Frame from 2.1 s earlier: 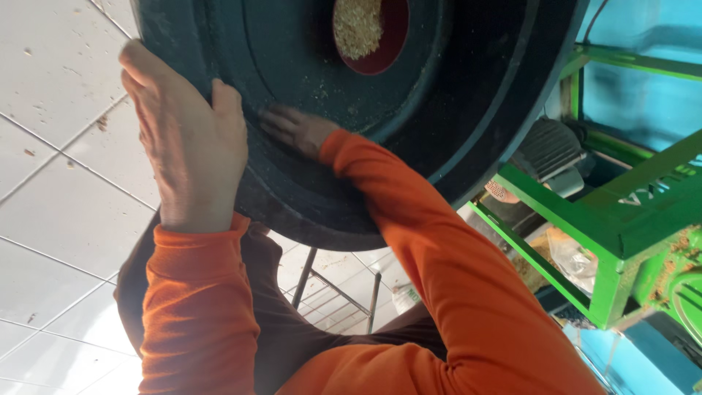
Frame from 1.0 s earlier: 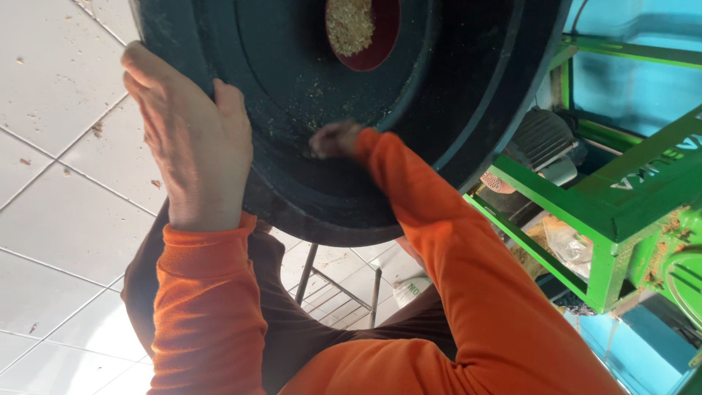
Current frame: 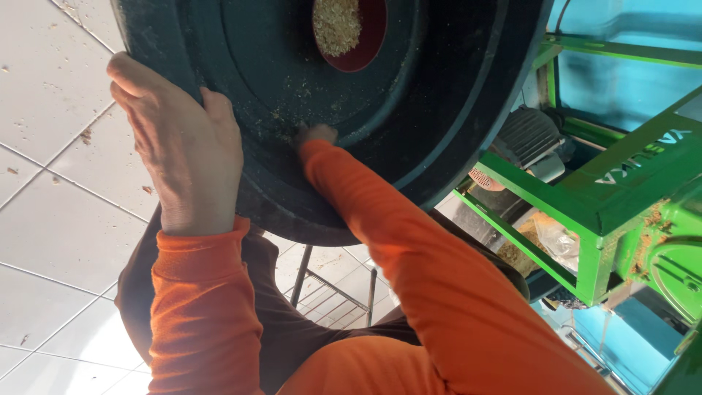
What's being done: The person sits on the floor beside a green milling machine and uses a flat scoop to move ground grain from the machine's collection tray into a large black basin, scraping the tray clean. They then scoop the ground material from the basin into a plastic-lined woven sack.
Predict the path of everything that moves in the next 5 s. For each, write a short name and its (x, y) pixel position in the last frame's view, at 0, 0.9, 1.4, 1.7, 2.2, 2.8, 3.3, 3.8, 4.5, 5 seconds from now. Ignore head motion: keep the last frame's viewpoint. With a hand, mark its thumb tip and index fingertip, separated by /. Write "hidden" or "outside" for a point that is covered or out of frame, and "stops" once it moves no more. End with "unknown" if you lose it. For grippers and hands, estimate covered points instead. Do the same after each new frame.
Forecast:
large black plastic basin: (332, 53) (336, 44) (344, 20) (365, 10) stops
red and black bowl: (350, 26) (350, 26) (350, 26) (350, 26) (343, 23) (363, 75) outside outside outside outside
left hand: (206, 96)/(141, 70) (213, 96)/(132, 64) (198, 64)/(143, 65) (317, 19)/(321, 30) outside/(227, 0) (326, 46)/(309, 25) outside/(459, 383) outside outside outside
right hand: (297, 120)/(308, 127) (337, 80)/(335, 75) (400, 42)/(400, 20) (341, 77)/(346, 42) (349, 43)/(358, 52) (366, 113)/(371, 104) outside/(514, 354) outside outside outside

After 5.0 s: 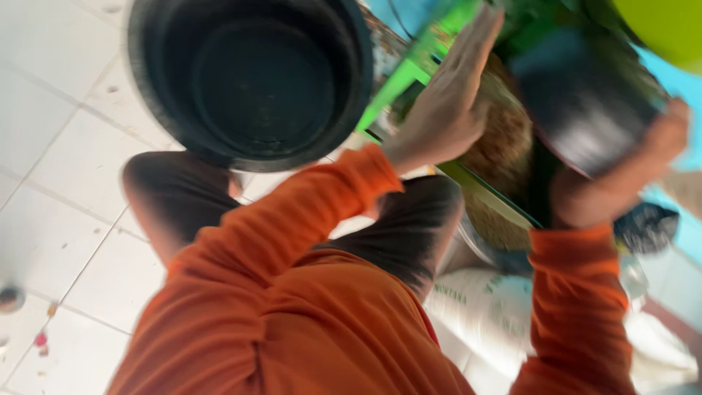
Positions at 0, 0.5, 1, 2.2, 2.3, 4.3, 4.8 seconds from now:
red and black bowl: (581, 101) (367, 93) (233, 88) (315, 115) stops
long flat metal scraper: hidden hidden hidden hidden hidden outside (602, 158)
left hand: (487, 107)/(510, 25) (474, 46)/outside (250, 111)/(260, 117) (277, 113)/(244, 104) (322, 149)/(293, 112) (452, 123)/(445, 128) (469, 118)/(471, 113)

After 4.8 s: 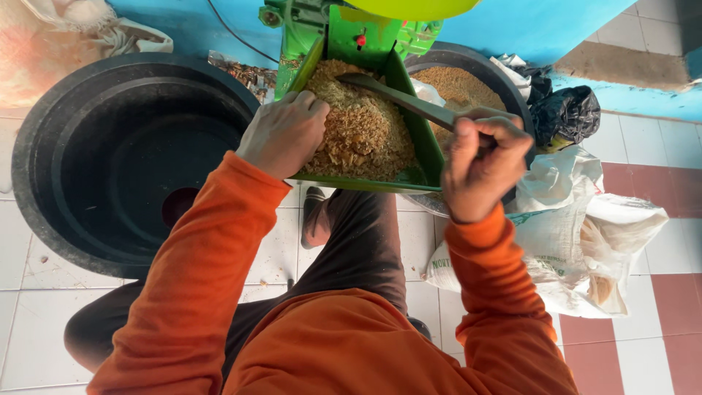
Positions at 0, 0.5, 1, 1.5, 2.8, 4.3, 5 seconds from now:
long flat metal scraper: (415, 105) (409, 109) (425, 131) (415, 127) (425, 137) (391, 108) (399, 110)
left hand: (319, 123)/(316, 119) (311, 115)/(322, 98) (325, 75)/(334, 71) (313, 69)/(323, 65) (289, 135)/(289, 142) (305, 129)/(308, 120) (300, 123)/(305, 116)
right hand: (474, 123)/(497, 132) (433, 142)/(449, 143) (435, 165)/(455, 161) (424, 163)/(444, 164) (433, 170)/(459, 170) (410, 157)/(414, 150) (415, 147)/(416, 134)

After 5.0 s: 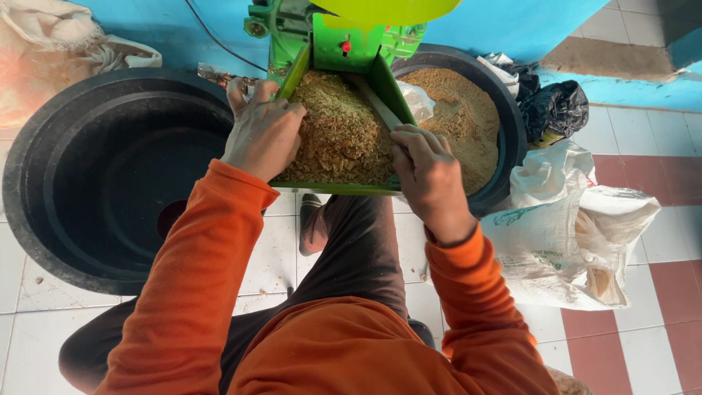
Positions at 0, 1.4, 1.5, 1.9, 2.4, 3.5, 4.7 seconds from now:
long flat metal scraper: (384, 113) (374, 113) (376, 114) (402, 118) (416, 121) (379, 119) (402, 115)
left hand: (289, 130)/(293, 124) (286, 120)/(301, 106) (286, 120)/(303, 102) (302, 121)/(315, 108) (318, 133)/(320, 128) (308, 98)/(315, 98) (328, 142)/(308, 124)
right hand: (402, 149)/(402, 136) (389, 159)/(391, 149) (390, 158)/(390, 147) (437, 160)/(439, 147) (448, 150)/(447, 141) (408, 145)/(420, 134) (462, 156)/(488, 152)

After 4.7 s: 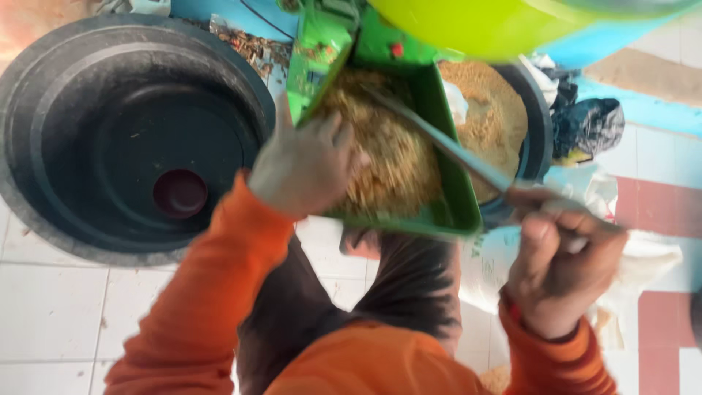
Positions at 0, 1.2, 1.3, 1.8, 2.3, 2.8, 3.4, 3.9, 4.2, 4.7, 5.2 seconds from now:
long flat metal scraper: (461, 154) (479, 172) (451, 150) (453, 177) (479, 171) (428, 174) (487, 180) (437, 156) (489, 174) (485, 177) (472, 163)
left hand: (362, 156)/(342, 129) (353, 150)/(343, 126) (342, 145)/(339, 129) (314, 149)/(321, 148) (327, 94)/(328, 97) (312, 125)/(317, 118) (332, 134)/(335, 117) (330, 128)/(331, 108) (360, 140)/(367, 112) (377, 134)/(380, 127) (353, 70)/(351, 72)
right hand: (526, 222)/(555, 219) (507, 216)/(525, 211) (471, 203)/(484, 200) (490, 212)/(503, 211) (501, 213)/(511, 206) (449, 212)/(466, 210) (520, 224)/(528, 216) (451, 192)/(464, 191) (537, 226)/(544, 214) (508, 215)/(530, 214) (477, 192)/(502, 197)

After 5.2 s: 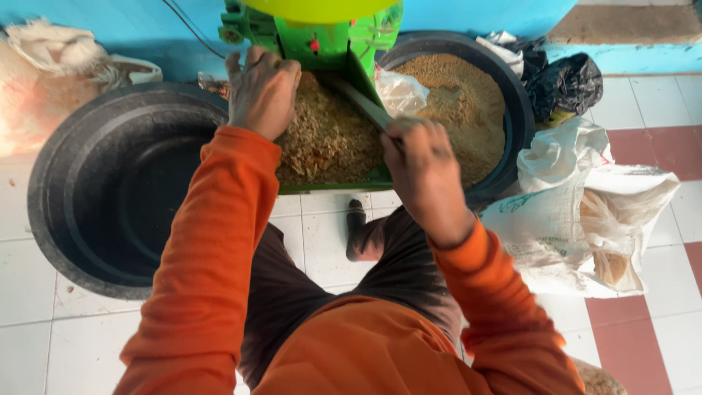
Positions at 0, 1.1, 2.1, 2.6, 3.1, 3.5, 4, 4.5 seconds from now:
long flat metal scraper: (369, 109) (340, 127) (431, 157) (373, 127) (354, 111) (378, 134) (339, 130) (351, 115)
left hand: (294, 76)/(294, 78) (282, 115)/(280, 111) (337, 147)/(326, 126) (303, 130)/(297, 120) (295, 80)/(290, 86) (275, 84)/(277, 86) (286, 119)/(278, 109) (289, 124)/(279, 108)
right hand: (386, 135)/(399, 130) (353, 164)/(360, 163) (479, 180)/(498, 174) (398, 154)/(409, 152) (374, 141)/(383, 137) (426, 169)/(430, 162) (361, 157)/(367, 154) (373, 150)/(379, 151)

